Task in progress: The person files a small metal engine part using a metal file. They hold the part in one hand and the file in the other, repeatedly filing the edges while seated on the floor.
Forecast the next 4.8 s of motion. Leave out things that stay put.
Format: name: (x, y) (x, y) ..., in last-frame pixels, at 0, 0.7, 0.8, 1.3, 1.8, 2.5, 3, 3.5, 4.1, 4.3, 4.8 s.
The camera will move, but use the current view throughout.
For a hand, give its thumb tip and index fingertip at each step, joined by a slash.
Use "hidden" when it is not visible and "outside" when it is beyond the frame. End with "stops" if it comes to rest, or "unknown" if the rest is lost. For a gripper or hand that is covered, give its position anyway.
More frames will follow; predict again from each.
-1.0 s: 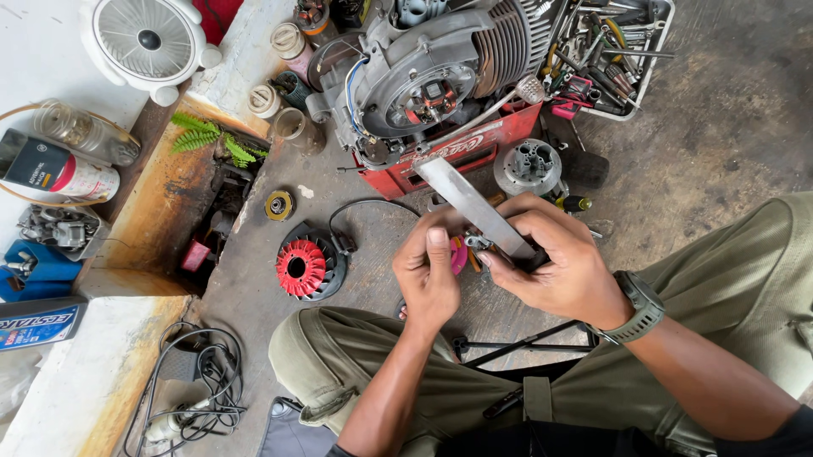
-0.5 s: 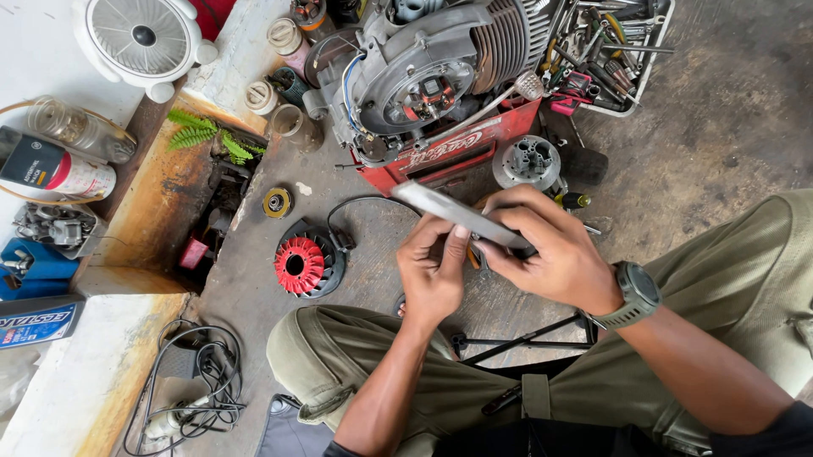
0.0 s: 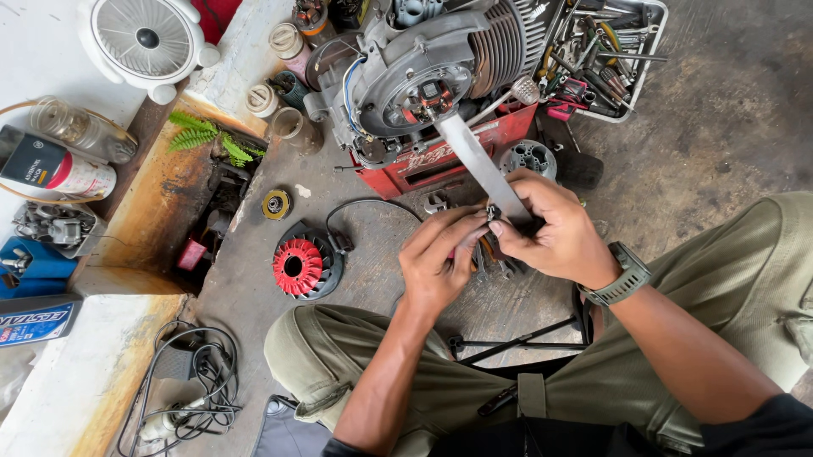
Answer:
flat metal file with yellow handle: (494, 188) (495, 197) (496, 192) (502, 208) (527, 202) (500, 200) (505, 206) (518, 198) (510, 189) (516, 188) (520, 200)
small metal engine part: (492, 213) (497, 224) (500, 225) (511, 251) (515, 243) (496, 242) (501, 242) (506, 237) (486, 224) (492, 226) (494, 242)
left hand: (481, 225)/(487, 219) (477, 229)/(485, 230) (487, 230)/(490, 236) (505, 259)/(505, 258) (470, 241)/(479, 233) (494, 257)/(494, 250) (495, 260)/(502, 257) (465, 254)/(485, 236) (486, 232)/(481, 207) (493, 245)/(495, 221) (502, 265)/(486, 235)
right hand: (494, 216)/(500, 210) (498, 230)/(514, 222) (509, 231)/(525, 227) (517, 248)/(528, 243) (510, 248)/(512, 234) (501, 239)/(498, 231) (508, 250)/(512, 252) (514, 242)/(499, 230) (500, 229)/(498, 218) (505, 225)/(503, 220) (515, 251)/(506, 239)

